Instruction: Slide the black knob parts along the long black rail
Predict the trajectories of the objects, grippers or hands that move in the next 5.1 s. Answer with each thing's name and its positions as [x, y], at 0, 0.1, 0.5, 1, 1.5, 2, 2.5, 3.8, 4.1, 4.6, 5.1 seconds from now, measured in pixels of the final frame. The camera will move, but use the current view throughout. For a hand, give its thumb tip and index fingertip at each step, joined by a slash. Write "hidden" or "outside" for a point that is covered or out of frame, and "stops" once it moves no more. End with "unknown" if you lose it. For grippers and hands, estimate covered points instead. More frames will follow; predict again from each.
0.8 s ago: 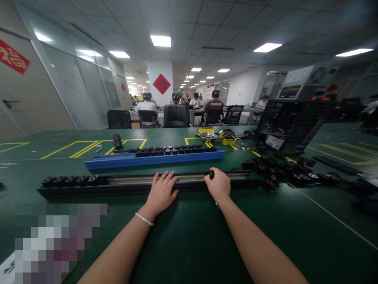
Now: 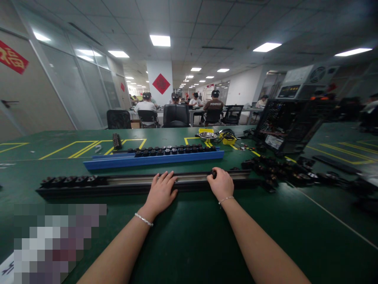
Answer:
black knob part: [214, 174] [214, 174] [216, 174] [217, 173] [220, 172] [223, 172] [227, 172] [233, 172] [234, 172] [238, 172] [240, 171]
left hand: [175, 189]/[178, 178] [175, 189]/[177, 178] [175, 188]/[177, 178] [174, 188]/[177, 178] [174, 188]/[177, 178] [174, 188]/[176, 182] [174, 188]/[174, 185] stops
right hand: [212, 175]/[212, 171] [212, 175]/[212, 171] [214, 175]/[214, 170] [215, 175]/[215, 170] [218, 174]/[218, 169] [221, 174]/[221, 169] [225, 174]/[226, 169] [230, 174]/[232, 169] [232, 174]/[234, 169] [235, 174]/[237, 169] [237, 174]/[240, 169]

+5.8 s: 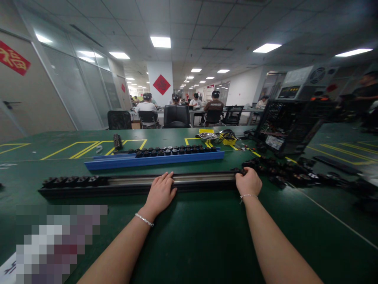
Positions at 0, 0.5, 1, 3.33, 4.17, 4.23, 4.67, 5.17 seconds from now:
black knob part: [244, 172] [247, 172] [250, 172] [272, 178] hidden hidden hidden hidden
left hand: [175, 188]/[175, 184] [175, 188]/[175, 185] [175, 188]/[174, 185] [174, 186]/[174, 183] [105, 172]/[97, 179] [104, 176]/[97, 181] [106, 182]/[100, 185] [112, 180]/[108, 179]
right hand: [242, 174]/[244, 169] [245, 174]/[249, 169] [247, 175]/[252, 168] [267, 181]/[270, 174] [218, 173]/[214, 171] stops

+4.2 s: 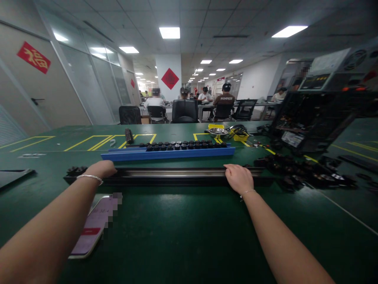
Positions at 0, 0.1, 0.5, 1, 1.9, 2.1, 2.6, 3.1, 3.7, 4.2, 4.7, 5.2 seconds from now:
black knob part: [117, 172] [117, 172] [116, 173] [120, 168] [131, 169] [132, 168] [133, 169] [135, 169] [138, 169] [140, 169] [142, 170] [144, 170]
left hand: [119, 164]/[112, 170] [119, 167]/[112, 172] [120, 173]/[115, 175] [125, 171]/[122, 171] [133, 169]/[125, 167] [133, 169]/[126, 166] [135, 170]/[126, 166] [137, 170]/[129, 167] [141, 170]/[133, 166] [143, 169]/[136, 166] [146, 169]/[139, 166] [148, 169]/[141, 165]

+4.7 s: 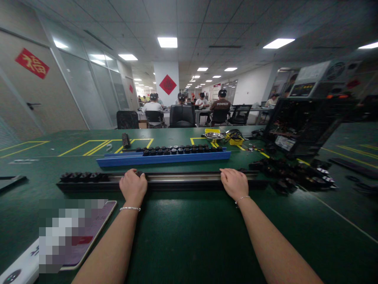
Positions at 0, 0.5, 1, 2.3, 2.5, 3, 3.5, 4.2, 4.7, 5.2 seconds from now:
black knob part: [138, 174] [140, 174] [143, 175] [148, 175] [148, 175] [151, 175] [155, 175] [159, 175] [159, 175] [162, 175]
left hand: [142, 174]/[135, 171] [144, 173]/[137, 170] [147, 173]/[140, 170] [152, 173]/[146, 170] [153, 173]/[147, 170] [156, 174]/[150, 170] [159, 174]/[153, 170] [164, 175]/[156, 170] stops

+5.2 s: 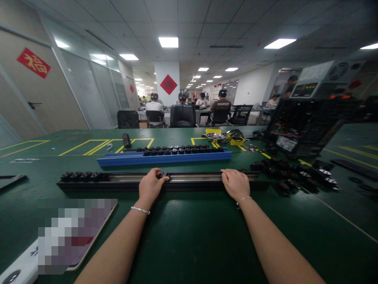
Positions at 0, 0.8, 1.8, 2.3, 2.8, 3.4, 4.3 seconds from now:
black knob part: [162, 175] [166, 175] [170, 175] [172, 175] [174, 175] [176, 175] [178, 175]
left hand: [166, 177]/[160, 171] [168, 177]/[163, 172] [168, 177]/[167, 173] [169, 177]/[168, 173] [171, 178]/[170, 174] [173, 179]/[173, 174] [177, 179]/[176, 176]

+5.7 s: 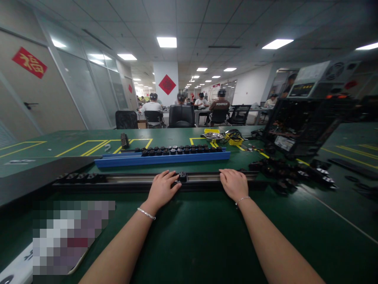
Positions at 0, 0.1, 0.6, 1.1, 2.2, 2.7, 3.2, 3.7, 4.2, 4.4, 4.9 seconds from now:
black knob part: [182, 176] [183, 176] [185, 176] [188, 176] [194, 175] [195, 176] [198, 176] [199, 175] [203, 175] [205, 175] [206, 176]
left hand: [180, 184]/[180, 177] [180, 184]/[180, 177] [181, 187]/[182, 176] [184, 191]/[183, 176] [185, 191]/[188, 175] [186, 190]/[188, 175] [186, 192]/[187, 176] [185, 191]/[186, 175] [185, 189]/[184, 173] stops
right hand: [222, 173]/[219, 172] [222, 174]/[219, 172] [222, 174]/[219, 172] [222, 174]/[219, 172] [194, 178]/[194, 173] [193, 177]/[195, 173] [196, 177]/[198, 174] [197, 176]/[199, 175] [201, 177]/[202, 175] [203, 176]/[204, 175] [205, 177]/[206, 175]

